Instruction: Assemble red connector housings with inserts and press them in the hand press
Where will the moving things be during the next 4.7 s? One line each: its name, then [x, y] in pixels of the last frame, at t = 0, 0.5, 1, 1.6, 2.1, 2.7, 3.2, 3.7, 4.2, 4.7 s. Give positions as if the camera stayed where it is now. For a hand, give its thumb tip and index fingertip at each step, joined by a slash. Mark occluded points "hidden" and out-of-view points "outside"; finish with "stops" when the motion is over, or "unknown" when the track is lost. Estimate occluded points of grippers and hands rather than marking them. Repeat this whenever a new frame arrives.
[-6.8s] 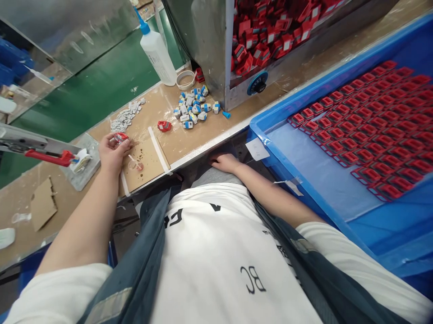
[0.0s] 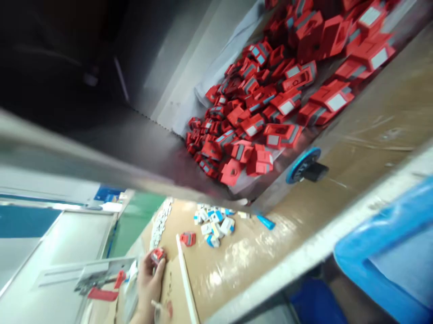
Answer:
red connector housing: [158, 257] [150, 263] [155, 263] [156, 259] [149, 262] [145, 248] [150, 255] [144, 256] [156, 263] [172, 273]
blue and white insert: hidden hidden [152, 259] [129, 282] [128, 267] [151, 234] [141, 253] [142, 251] hidden hidden
left hand: [164, 257]/[154, 250] [155, 271]/[154, 252] [153, 270]/[160, 252] [158, 267]/[158, 250] [148, 269]/[151, 249] [142, 255]/[150, 240] [135, 252]/[161, 240] [134, 249]/[155, 253] unknown

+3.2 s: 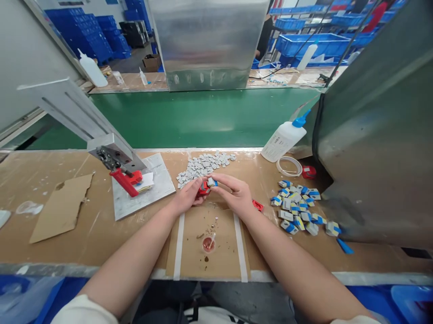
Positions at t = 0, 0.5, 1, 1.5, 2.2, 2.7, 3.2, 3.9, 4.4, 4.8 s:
red connector housing: [204, 187] [200, 186] [219, 204] [238, 221] [221, 193] [147, 195] [43, 122] [68, 210] [95, 203] [109, 206]
red housing with insert: hidden hidden hidden hidden hidden hidden [115, 193] [146, 231] stops
red hand press lever: [124, 183] [124, 183] [124, 183] [124, 183] [124, 183] [124, 183] [32, 114] [54, 120] stops
left hand: [202, 176]/[212, 181] [199, 171]/[208, 190] unknown
right hand: [211, 188]/[207, 179] [202, 194]/[202, 174] unknown

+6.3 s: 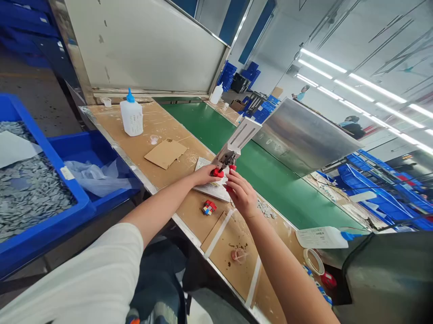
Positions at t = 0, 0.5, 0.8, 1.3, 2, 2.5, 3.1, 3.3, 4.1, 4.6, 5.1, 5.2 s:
red connector housing: [296, 265] [296, 265] [296, 265] [296, 265] [273, 218] [259, 215] [266, 214] [266, 210] [264, 219] [257, 223] stops
red housing with insert: [209, 208] [209, 208] [209, 208] [203, 203] [200, 198] stops
thin applicator stick: [242, 255] [242, 255] [242, 255] [242, 255] [242, 255] [244, 254] [245, 253] [249, 251] [276, 236] [270, 230] [267, 229] [266, 229]
left hand: [221, 180]/[222, 172] [219, 180]/[221, 173] [213, 176]/[218, 165] [210, 210]/[214, 202] [271, 216]/[265, 209] [265, 208]/[259, 211] [271, 223]/[266, 213] [271, 220]/[265, 208] [269, 207]/[256, 219] [261, 217]/[254, 221] [263, 223]/[258, 225] [264, 224]/[259, 225]
right hand: [226, 187]/[222, 183] [225, 188]/[214, 182] [255, 196]/[246, 185] [296, 271]/[296, 266] [269, 223]/[270, 215] [248, 247]/[253, 257] [253, 251]/[251, 260] [255, 247]/[260, 260] [294, 237]/[287, 253] [283, 231]/[279, 246] [279, 228]/[277, 245] [278, 227]/[277, 244]

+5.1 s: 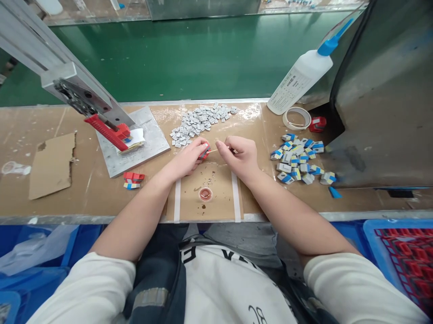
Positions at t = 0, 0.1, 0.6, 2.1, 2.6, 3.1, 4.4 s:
red connector housing: [204, 151] [204, 153] [204, 154] hidden hidden [195, 123] [211, 134]
thin applicator stick: [212, 151] [212, 151] [212, 150] hidden hidden hidden [206, 190]

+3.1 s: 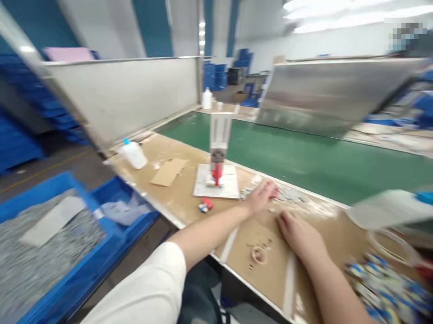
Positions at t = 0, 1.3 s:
red connector housing: [273, 192] [286, 205]
left hand: [276, 182]/[280, 187] [287, 203]/[286, 204]
right hand: [280, 219]/[283, 225] [293, 208]/[291, 217]

